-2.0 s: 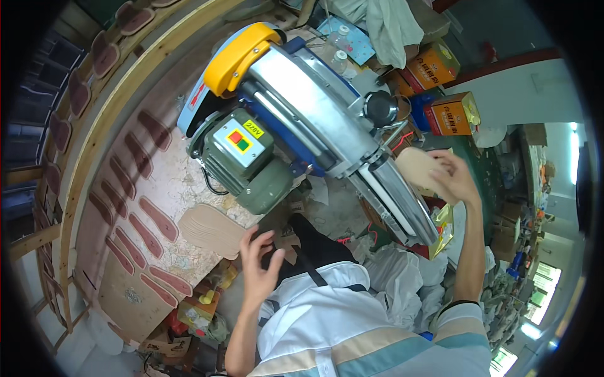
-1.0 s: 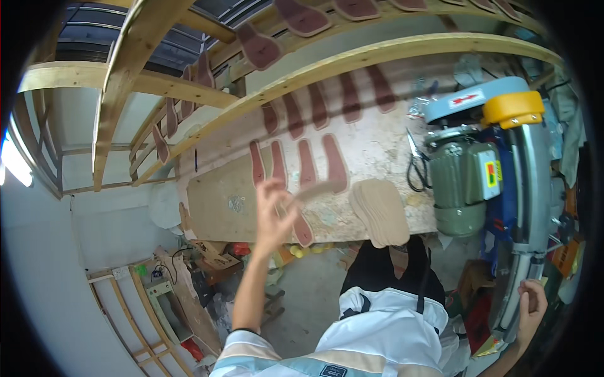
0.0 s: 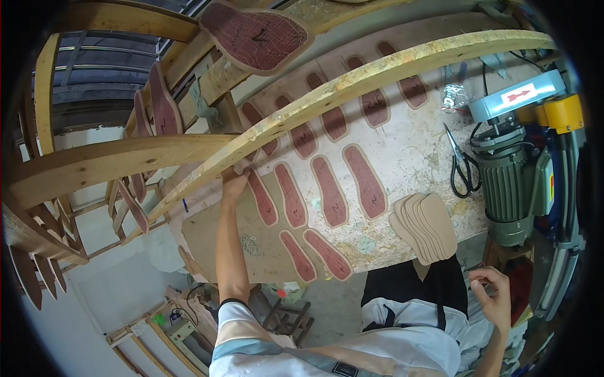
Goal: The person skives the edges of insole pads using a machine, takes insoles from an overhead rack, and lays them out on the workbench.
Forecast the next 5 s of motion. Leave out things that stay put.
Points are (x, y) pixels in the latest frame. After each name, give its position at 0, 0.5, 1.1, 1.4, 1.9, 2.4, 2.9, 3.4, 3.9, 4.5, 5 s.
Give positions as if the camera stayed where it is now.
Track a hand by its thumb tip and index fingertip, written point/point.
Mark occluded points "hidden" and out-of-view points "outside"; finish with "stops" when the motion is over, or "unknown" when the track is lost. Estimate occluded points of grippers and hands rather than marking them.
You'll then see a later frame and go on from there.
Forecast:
tan insole with red pad: (242, 165) (250, 153) (243, 154) (242, 149) stops
tan insole with red pad: (438, 224) (438, 224) (438, 224) (433, 219) (447, 219) hidden (548, 268) (487, 290) (200, 176) (223, 168) (223, 168)
left hand: (253, 169)/(238, 156) (256, 161)/(237, 141) (263, 159)/(244, 138) (274, 198)/(245, 176) (375, 257)/(354, 241) (398, 269)/(387, 257) (537, 274)/(534, 260) (469, 297)/(466, 289) (213, 184)/(205, 175) (228, 196)/(212, 185) (280, 244)/(257, 234)
right hand: (473, 282)/(473, 274) (451, 248)/(452, 239) (445, 240)/(458, 220) (432, 239)/(448, 217) (449, 234)/(460, 217) unknown

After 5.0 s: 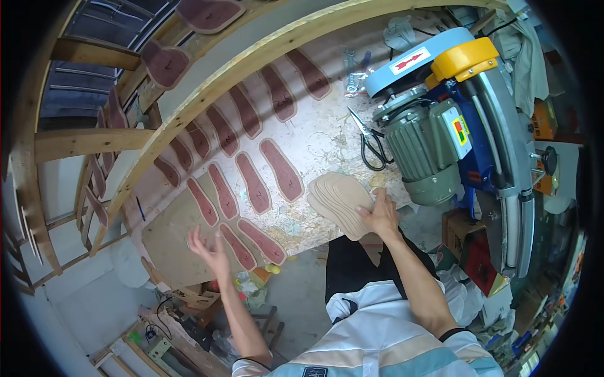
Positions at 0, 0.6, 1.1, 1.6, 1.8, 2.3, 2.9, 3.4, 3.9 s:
tan insole with red pad: (353, 198) (482, 230) (526, 225) (485, 246) (423, 250) (213, 254) (221, 254) stops
tan insole with red pad: hidden (351, 204) (351, 204) (351, 204) (351, 204) (351, 204) (353, 198) (567, 211) (532, 225)
left hand: (217, 232)/(198, 226) (303, 238)/(288, 225) (472, 242)/(470, 231) (474, 245)/(469, 237) (408, 259)/(402, 251) (223, 274)/(217, 268) (242, 284)/(222, 277) (358, 256)/(344, 236) (491, 234)/(484, 224)
right hand: (359, 210)/(375, 191) (492, 241)/(500, 219) (525, 228)/(526, 214) (542, 230)/(541, 222) (541, 232)/(539, 225) (446, 241)/(442, 233) (365, 210)/(375, 198) (557, 227)/(561, 213) (530, 225)/(528, 212)

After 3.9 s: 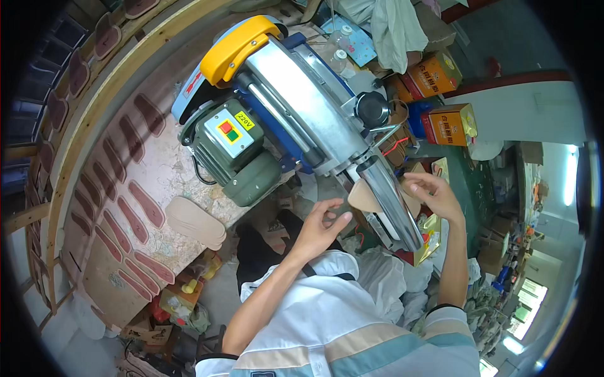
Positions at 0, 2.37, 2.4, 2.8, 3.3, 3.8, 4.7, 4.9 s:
tan insole with red pad: (379, 198) (99, 256) stops
tan insole with red pad: (197, 221) (441, 173) (437, 176) (379, 197) (284, 243) (105, 297) (123, 290) (123, 290)
tan insole with red pad: hidden (203, 214) (203, 214) (203, 214) (203, 214) (203, 214) (214, 203) (204, 206)
left hand: (346, 216)/(340, 206) (182, 257)/(166, 246) (198, 255)/(184, 241) (336, 222)/(330, 206) (265, 258)/(258, 248) (115, 304)/(109, 303) (158, 320)/(142, 319) (158, 312)/(143, 310)
right hand: (413, 189)/(407, 176) (460, 180)/(460, 165) (456, 180)/(454, 167) (407, 188)/(401, 179) (420, 184)/(414, 176) (249, 237)/(243, 229) (225, 213)/(229, 194) (215, 220)/(219, 199)

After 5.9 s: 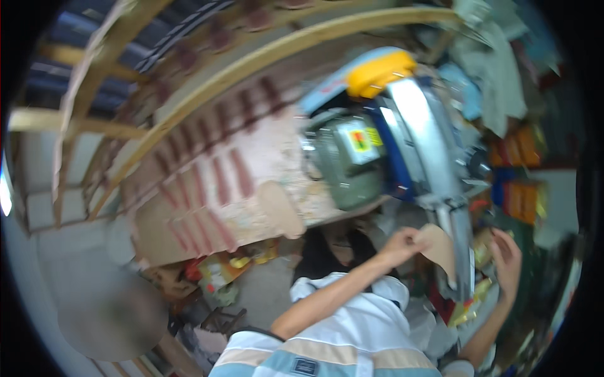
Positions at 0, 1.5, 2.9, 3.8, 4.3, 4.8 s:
tan insole with red pad: (438, 249) (241, 226) stops
tan insole with red pad: (281, 209) (281, 206) (416, 255) (268, 159) stops
tan insole with red pad: hidden hidden (277, 208) (276, 208) (276, 221) (484, 236)
left hand: (426, 245)/(420, 239) (271, 262)/(261, 244) (405, 256)/(401, 252) (277, 194)/(268, 174) (258, 230)/(247, 218) (349, 236)/(351, 226)
right hand: (492, 244)/(493, 231) (294, 222)/(303, 205) (496, 249)/(496, 236) (298, 224)/(303, 211) (321, 232)/(320, 218) (494, 247)/(496, 235)

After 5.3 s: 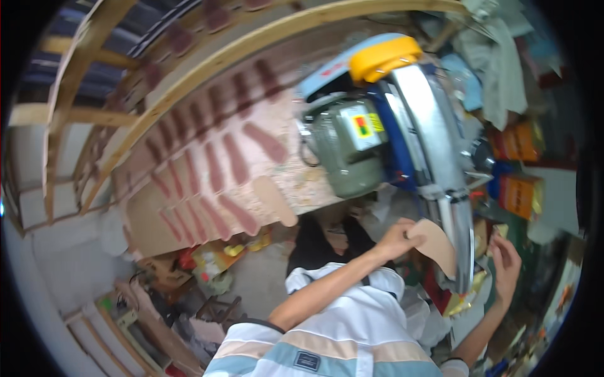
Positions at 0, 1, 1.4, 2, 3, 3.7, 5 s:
tan insole with red pad: (435, 245) (251, 212) (281, 203) (274, 204) stops
tan insole with red pad: (275, 201) (296, 210) (340, 229) (486, 230) (295, 239) (249, 242) (164, 234)
left hand: (423, 242)/(419, 235) (258, 234)/(256, 229) (284, 229)/(284, 222) (361, 246)/(356, 224) (284, 252)/(277, 247) (255, 252)/(244, 249) (179, 256)/(169, 249)
right hand: (494, 250)/(494, 239) (321, 233)/(323, 227) (370, 261)/(372, 251) (497, 256)/(503, 244) (373, 185)/(387, 157) (360, 146)/(371, 120) (256, 268)/(255, 261)

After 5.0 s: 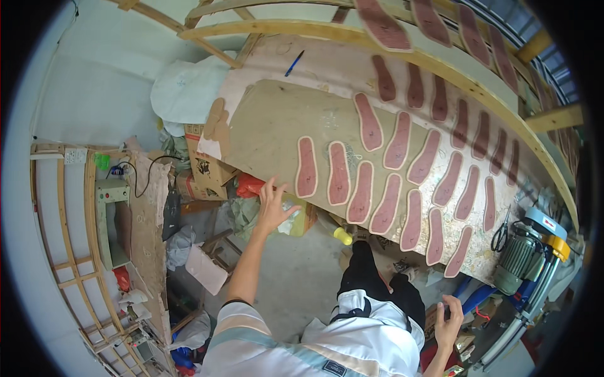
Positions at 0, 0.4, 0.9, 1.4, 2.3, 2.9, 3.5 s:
left hand: (295, 205)/(288, 187) (289, 192)/(278, 175) (264, 177)/(256, 167) (266, 172)/(255, 162) (261, 161)/(231, 171) (267, 172)/(236, 183) (269, 178)/(254, 180)
right hand: (443, 306)/(446, 299) (425, 306)/(427, 299) (412, 309)/(414, 302) (411, 307)/(413, 299) (410, 306)/(412, 298) (409, 308)/(412, 300) (407, 313)/(409, 306)

